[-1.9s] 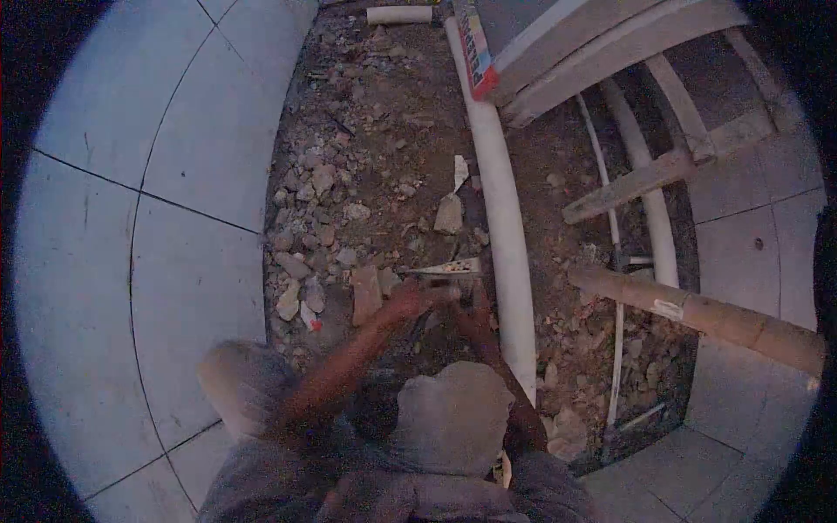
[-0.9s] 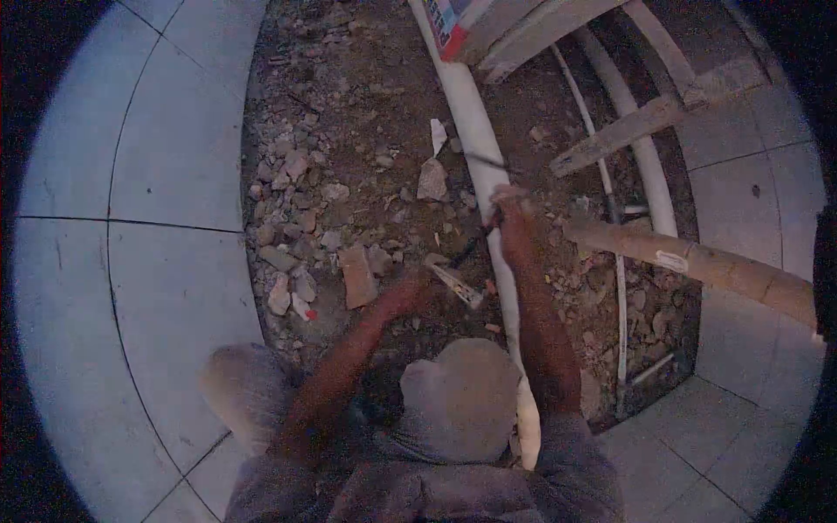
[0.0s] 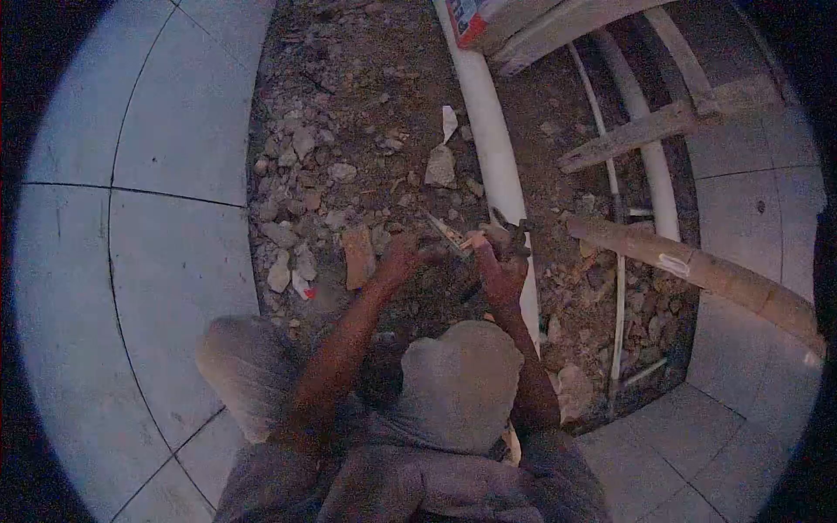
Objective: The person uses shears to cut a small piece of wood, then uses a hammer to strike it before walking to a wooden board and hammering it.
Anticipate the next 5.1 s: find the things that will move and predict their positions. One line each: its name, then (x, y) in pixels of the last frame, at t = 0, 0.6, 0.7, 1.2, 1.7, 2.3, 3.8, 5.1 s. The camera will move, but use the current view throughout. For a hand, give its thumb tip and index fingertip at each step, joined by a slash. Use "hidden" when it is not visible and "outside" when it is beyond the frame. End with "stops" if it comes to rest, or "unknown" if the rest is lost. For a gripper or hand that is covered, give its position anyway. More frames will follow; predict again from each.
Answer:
hatchet with wooden handle: (447, 235) (447, 216) (445, 215) (413, 204) (422, 208) (431, 210) (424, 213) (431, 218)
claw hammer with black grip: (504, 246) (486, 237) (482, 236) (555, 242) (446, 289) (446, 289) (446, 289) (462, 242)
left hand: (435, 246)/(426, 236) (460, 233)/(452, 217) (456, 227)/(446, 212) (421, 215)/(409, 208) (420, 221)/(413, 207) (410, 215)/(418, 204) (410, 220)/(411, 213) (424, 216)/(424, 205)
right hand: (486, 241)/(486, 227) (471, 229)/(471, 221) (466, 242)/(470, 227) (562, 258)/(566, 238) (428, 227)/(439, 212) (428, 228)/(452, 210) (426, 236)/(439, 217) (495, 268)/(494, 229)

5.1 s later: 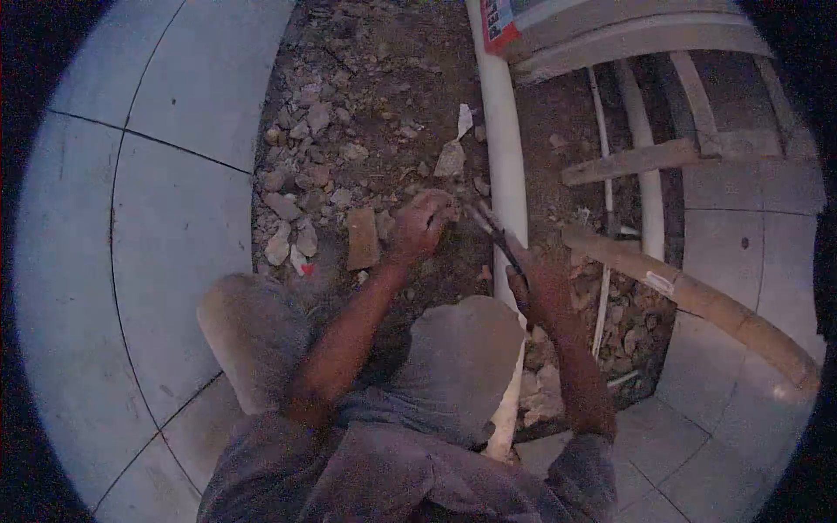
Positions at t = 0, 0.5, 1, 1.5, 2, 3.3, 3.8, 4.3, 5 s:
hatchet with wooden handle: (454, 209) (455, 196) (457, 196) (457, 216) (467, 223) (462, 223) (468, 224) stops
claw hammer with black grip: (494, 235) (486, 196) (485, 217) (479, 218) (468, 229) (493, 231) (509, 198) (505, 211) (587, 203)
left hand: (449, 207)/(448, 196) (448, 208)/(447, 196) (457, 220)/(451, 199) (456, 223)/(440, 203) (451, 234)/(445, 212) (454, 233)/(444, 210) (456, 235)/(445, 216) (456, 237)/(445, 219) (462, 241)/(449, 220)
right hand: (511, 264)/(514, 228) (514, 259)/(509, 219) (500, 253)/(501, 218) (496, 263)/(499, 226) (506, 271)/(508, 238) (501, 269)/(507, 235) (509, 267)/(513, 228) (511, 264)/(516, 234) (542, 259)/(546, 238)

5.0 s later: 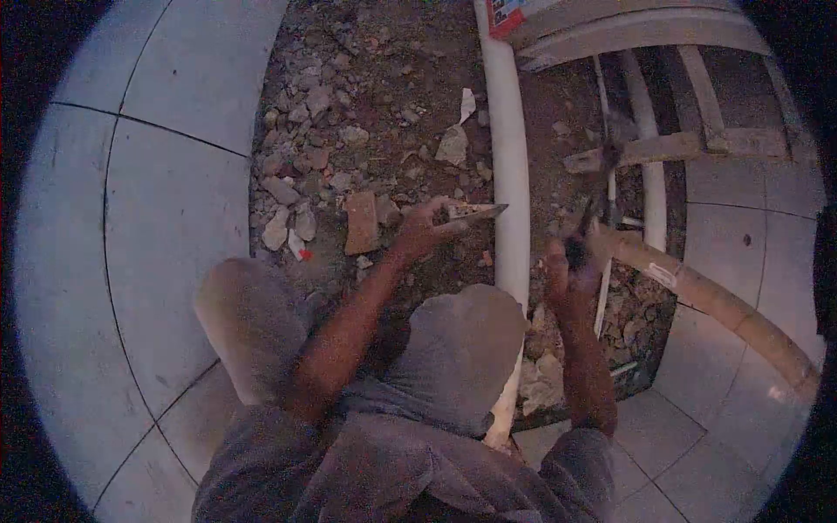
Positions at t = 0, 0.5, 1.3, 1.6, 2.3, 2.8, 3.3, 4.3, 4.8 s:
claw hammer with black grip: (595, 190) (493, 231) (506, 234) (498, 240) (563, 243) (488, 234) (558, 229) (518, 221) (649, 274)
left hand: (467, 225)/(454, 204) (468, 227)/(455, 207) (466, 224)/(453, 209) (467, 229)/(453, 204) (468, 228)/(455, 210) (466, 225)/(451, 201) (468, 234)/(451, 214) (472, 227)/(459, 210) (472, 239)/(457, 221)
right hand: (548, 245)/(551, 224) (521, 257)/(527, 226) (518, 265)/(519, 243) (522, 266)/(523, 241) (517, 265)/(518, 239) (520, 273)/(522, 250) (532, 270)/(539, 231) (527, 299)/(531, 273) (544, 289)/(560, 258)

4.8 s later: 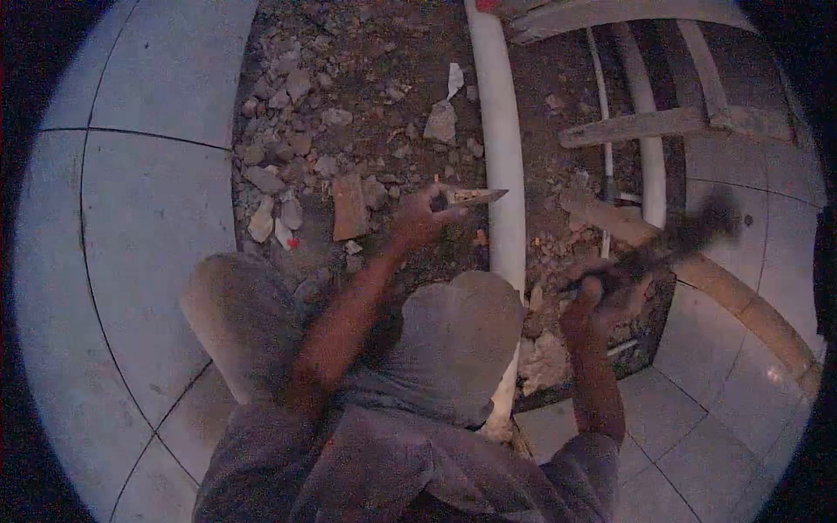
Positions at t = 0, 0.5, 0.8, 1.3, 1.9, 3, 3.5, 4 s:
hatchet with wooden handle: (472, 197) (475, 201) (472, 196) (465, 205) (471, 186) (371, 216) (342, 167) (444, 175)
claw hammer with black grip: (654, 251) (499, 229) (541, 238) (511, 140) (520, 152) (449, 192) (436, 169) (509, 172)
left hand: (463, 215)/(447, 198) (462, 215)/(449, 193) (460, 207)/(445, 188) (457, 222)/(444, 192) (391, 184)/(385, 170) (365, 177)/(364, 185) (345, 166)/(321, 160) (449, 190)/(424, 162)
right hand: (541, 268)/(557, 234) (524, 281)/(526, 259) (521, 275)/(532, 239) (486, 186)/(500, 177) (495, 176)/(514, 167) (449, 215)/(462, 196) (433, 170)/(446, 160) (484, 204)/(487, 200)

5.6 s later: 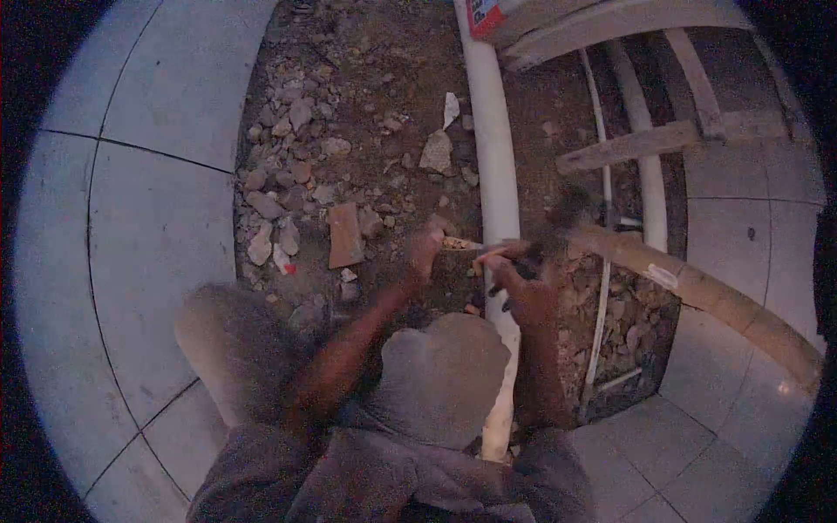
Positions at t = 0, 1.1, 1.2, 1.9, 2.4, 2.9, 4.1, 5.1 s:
hatchet with wooden handle: (463, 247) (470, 231) (469, 230) (457, 226) (463, 224) (451, 218) (456, 217) (444, 210)
claw hammer with black grip: (543, 242) (500, 208) (493, 223) (448, 212) (493, 218) (472, 240) (481, 215) (484, 204)
left hand: (437, 228)/(446, 231) (454, 217)/(463, 223) (451, 221)/(457, 220) (448, 229)/(442, 215) (448, 228)/(447, 212) (437, 218)/(433, 205) (453, 229)/(454, 214) (434, 214)/(424, 198)
right hand: (496, 260)/(506, 244) (490, 233)/(498, 216) (489, 236)/(496, 216) (474, 232)/(467, 206) (499, 263)/(508, 226) (501, 303)/(493, 249) (497, 279)/(487, 236) (491, 264)/(490, 226)

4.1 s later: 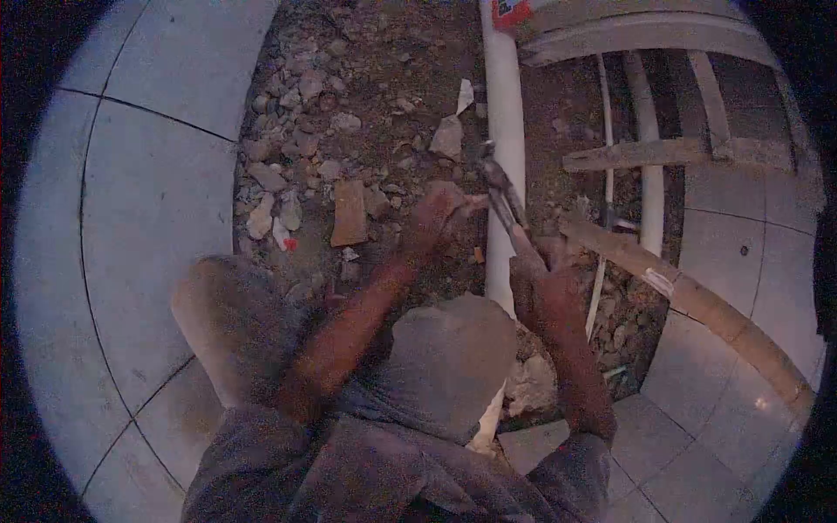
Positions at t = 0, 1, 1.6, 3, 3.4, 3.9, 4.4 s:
hatchet with wooden handle: (471, 203) (455, 194) (463, 198) (470, 209) (477, 209) (475, 209) (467, 216)
claw hammer with black grip: (504, 203) (507, 193) (513, 198) (600, 210) (646, 235) (566, 221) (501, 213)
left hand: (467, 214)/(470, 199) (445, 197)/(436, 181) (464, 205)/(448, 190) (472, 217)/(458, 195) (475, 221)/(458, 200) (471, 224)/(466, 198) (474, 219)/(467, 200)
right hand: (514, 266)/(510, 224) (509, 251)/(511, 214) (521, 256)/(522, 219) (553, 282)/(549, 247) (539, 263)/(559, 230) (503, 265)/(513, 239) (518, 255)/(530, 229)

